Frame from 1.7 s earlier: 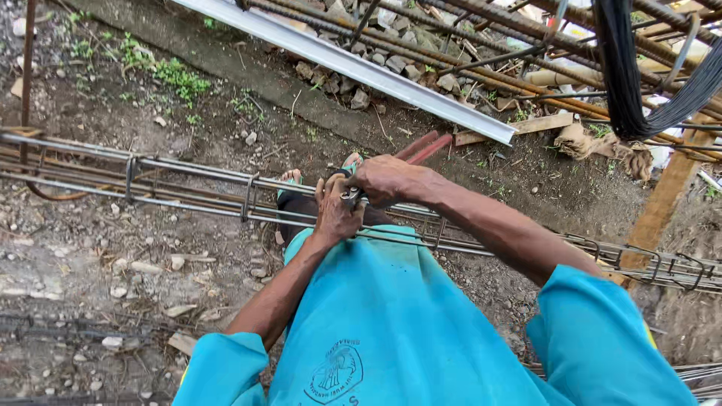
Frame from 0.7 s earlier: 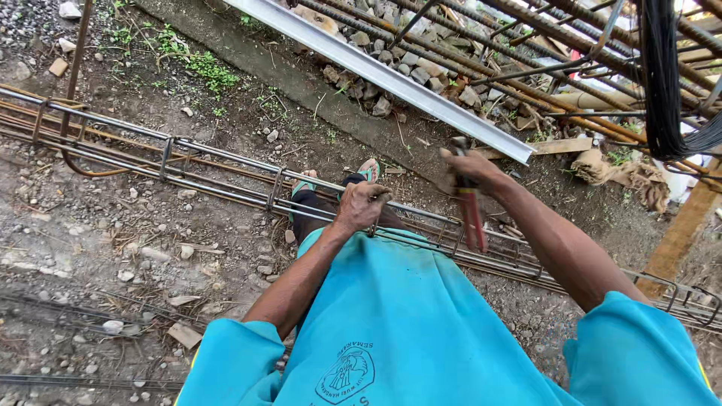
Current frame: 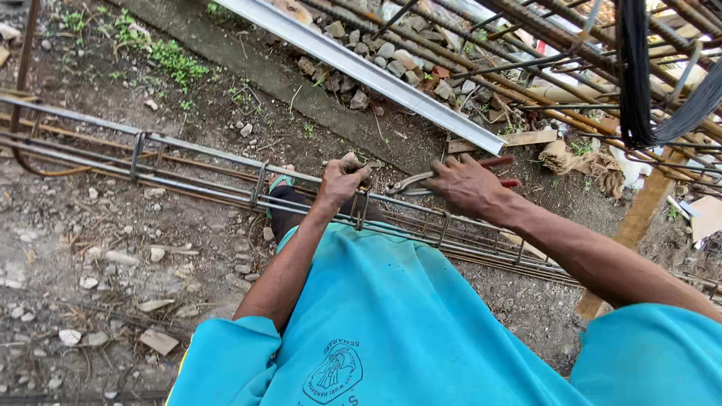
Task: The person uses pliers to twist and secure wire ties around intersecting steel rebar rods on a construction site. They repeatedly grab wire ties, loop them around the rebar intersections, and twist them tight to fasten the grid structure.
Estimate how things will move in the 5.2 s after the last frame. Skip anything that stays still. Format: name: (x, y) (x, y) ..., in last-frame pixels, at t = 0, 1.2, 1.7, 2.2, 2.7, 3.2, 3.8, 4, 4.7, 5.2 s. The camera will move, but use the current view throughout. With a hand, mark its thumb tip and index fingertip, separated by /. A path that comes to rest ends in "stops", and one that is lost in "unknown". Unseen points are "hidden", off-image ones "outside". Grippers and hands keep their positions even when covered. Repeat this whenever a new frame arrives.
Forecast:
red-handled pliers: (449, 180) (428, 177) (449, 185) (446, 182) (431, 196) (419, 240) (431, 193) (431, 194) (403, 266) (385, 302)
left hand: (369, 168)/(369, 169) (364, 212)/(374, 168) (420, 197)/(421, 154) (417, 218)/(430, 170) (398, 220)/(410, 205) (394, 245)/(412, 220) (415, 214)/(418, 207) (415, 216)/(413, 207) (408, 259)/(395, 268) (394, 259)/(395, 265)
right hand: (457, 186)/(436, 185) (401, 196)/(427, 193) (418, 207)/(408, 177) (436, 186)/(452, 193) (450, 210)/(448, 182) (430, 273)/(443, 244) (448, 195)/(443, 181) (446, 201)/(449, 182) (423, 280)/(435, 266) (396, 314)/(395, 293)

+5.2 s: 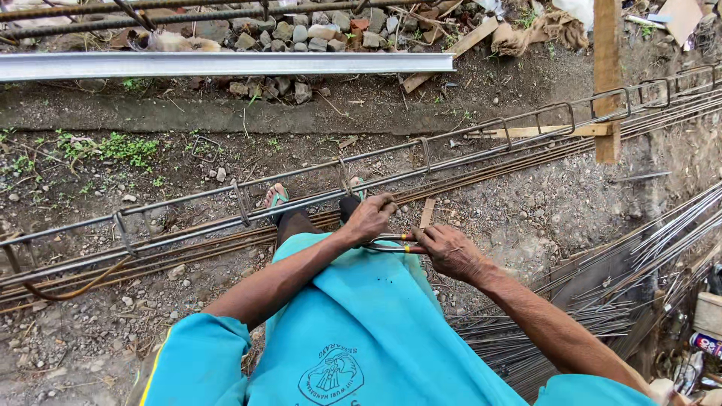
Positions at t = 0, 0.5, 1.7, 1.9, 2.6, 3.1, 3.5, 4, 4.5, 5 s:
red-handled pliers: (406, 242) (476, 230) (394, 204) (365, 200) (357, 192) (361, 196) (361, 192) (359, 191) (362, 193) (365, 195)
thin wire tie: (381, 208) (396, 241) (341, 173) (347, 184) (347, 181) (355, 188) (351, 200) (338, 197) (341, 188) (341, 191)
left hand: (394, 203)/(398, 207) (397, 243)/(401, 241) (350, 186)/(339, 174) (345, 196)/(343, 174) (359, 191)/(365, 189) (361, 196)/(367, 197) (353, 216)/(367, 214) (340, 203)/(333, 199) (336, 194)/(331, 178) (342, 182)/(335, 174)
right hand: (421, 247)/(411, 230) (461, 234)/(464, 221) (379, 206)/(376, 199) (349, 199)/(347, 194) (352, 189)/(353, 186) (354, 196)/(355, 195) (350, 194)/(350, 189) (344, 188)/(347, 188) (349, 189)/(351, 190) (352, 191)/(354, 193)

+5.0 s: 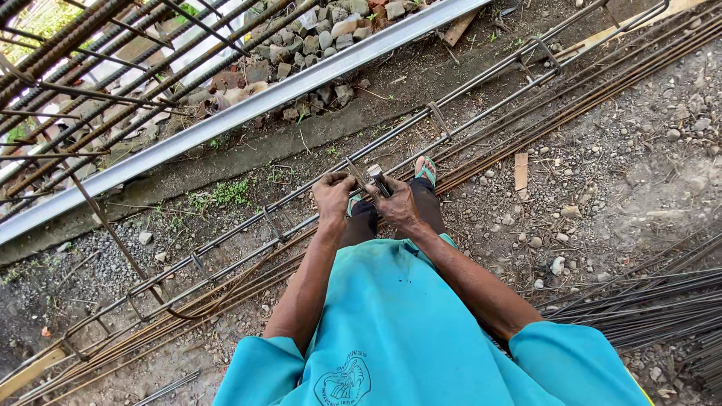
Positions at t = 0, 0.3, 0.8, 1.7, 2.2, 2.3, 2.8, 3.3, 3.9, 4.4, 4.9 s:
red-handled pliers: (381, 184) (379, 186) (385, 185) (397, 181) (398, 214) (405, 207) (414, 222) (405, 213) (407, 227) (406, 237) (396, 224)
thin wire tie: (357, 187) (359, 185) (361, 194) (363, 194) (358, 192) (359, 200) (373, 196) (371, 200) (376, 201) (378, 202) (376, 189)
left hand: (355, 178)/(349, 172) (358, 184)/(354, 179) (357, 217)/(353, 192) (364, 194)/(356, 206) (356, 197)/(351, 184) (359, 207)/(355, 211) (374, 212)/(376, 204) (379, 216)/(375, 204) (394, 198)/(391, 202) (393, 206)/(380, 206) (396, 208)/(386, 204)
right hand: (365, 184)/(370, 185) (365, 190)/(370, 190) (364, 199)/(372, 193) (383, 182)/(386, 184) (382, 209)/(384, 219) (382, 219)/(392, 216) (406, 229)/(390, 202) (407, 222)/(399, 206) (418, 252)/(419, 247) (414, 270)/(409, 263) (401, 245)/(398, 243)

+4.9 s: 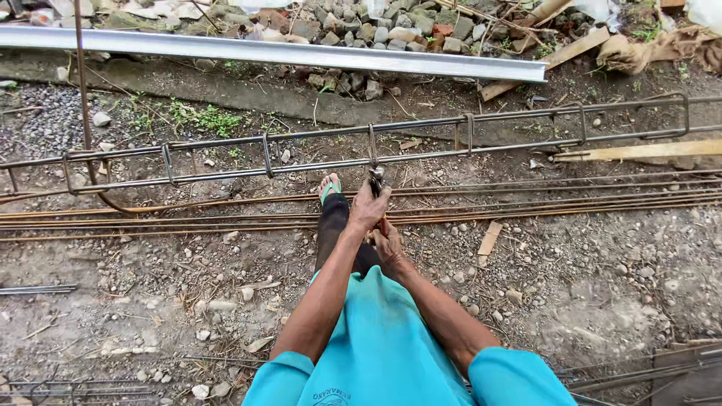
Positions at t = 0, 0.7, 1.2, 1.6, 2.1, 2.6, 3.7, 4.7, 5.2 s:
red-handled pliers: (379, 208) (399, 222) (391, 223) (402, 232) (522, 319) (483, 216) (481, 164) (477, 190) (476, 188)
thin wire tie: (375, 168) (378, 170) (374, 175) (408, 182) (447, 190) (455, 195) (466, 146) (476, 138) (471, 150)
left hand: (390, 186)/(380, 182) (398, 175)/(402, 181) (388, 173)/(396, 184) (378, 176)/(404, 189) (441, 200)/(450, 190) (455, 189)/(457, 185) (468, 134)/(461, 133) (499, 137)/(470, 131) (488, 138)/(467, 148)
right hand: (371, 232)/(368, 230) (404, 260)/(404, 225) (390, 252)/(385, 252) (403, 268)/(398, 263) (486, 358)/(478, 319) (470, 227)/(464, 219) (469, 160)/(468, 164) (473, 156)/(466, 156) (471, 162)/(470, 157)

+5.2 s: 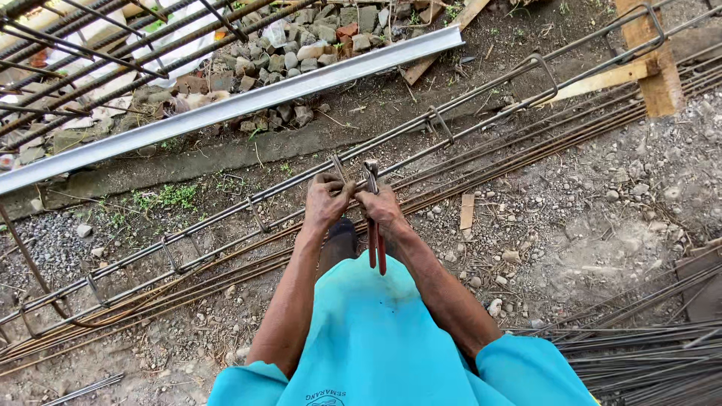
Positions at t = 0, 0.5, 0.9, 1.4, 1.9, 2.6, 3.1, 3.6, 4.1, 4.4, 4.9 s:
red-handled pliers: (375, 219) (375, 216) (338, 238) (371, 229) (351, 235) (403, 238) (380, 227) (386, 231) (390, 229) (382, 226) (489, 233)
left hand: (355, 181)/(348, 190) (356, 184)/(350, 195) (352, 189)/(349, 195) (359, 188)/(349, 193) (356, 190)/(350, 194) (357, 202)/(362, 206) (358, 205)/(364, 210) (372, 195)/(384, 206) (392, 201)/(396, 211) (376, 212)/(377, 214) (419, 222)/(415, 218)
right hand: (358, 200)/(363, 190) (355, 207)/(355, 208) (339, 208)/(337, 206) (351, 218)/(355, 205) (362, 200)/(356, 206) (397, 244)/(387, 212) (387, 234)/(383, 211) (388, 261)/(398, 245) (402, 261)/(398, 246) (397, 259)/(396, 264) (479, 256)/(485, 257)

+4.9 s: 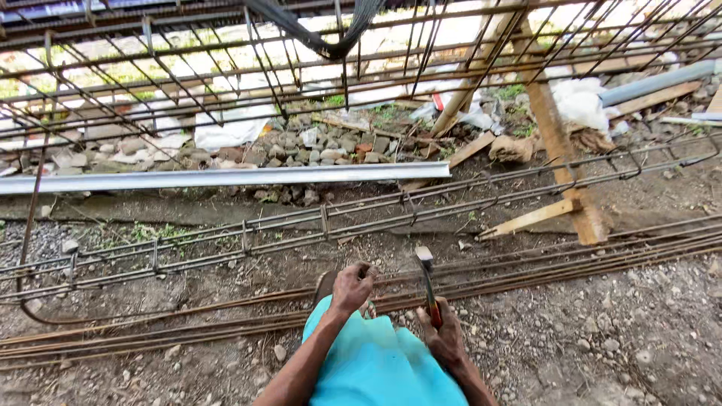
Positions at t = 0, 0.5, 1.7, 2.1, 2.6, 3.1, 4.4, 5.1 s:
red-handled pliers: (430, 291) (458, 176) (382, 72) (377, 71) (381, 75) (379, 85) (695, 262) (539, 347)
left hand: (374, 271)/(372, 270) (345, 57)/(333, 31) (361, 66)/(352, 62) (357, 59)/(348, 66) (360, 54)/(353, 61) (359, 73)/(356, 60) (376, 66)/(358, 26) (462, 211)/(485, 225)
right hand: (419, 311)/(424, 314) (439, 182)/(428, 196) (365, 52)/(369, 53) (365, 49)/(366, 60) (369, 52)/(369, 64) (358, 65)/(362, 72) (671, 243)/(657, 243) (529, 345)/(518, 324)

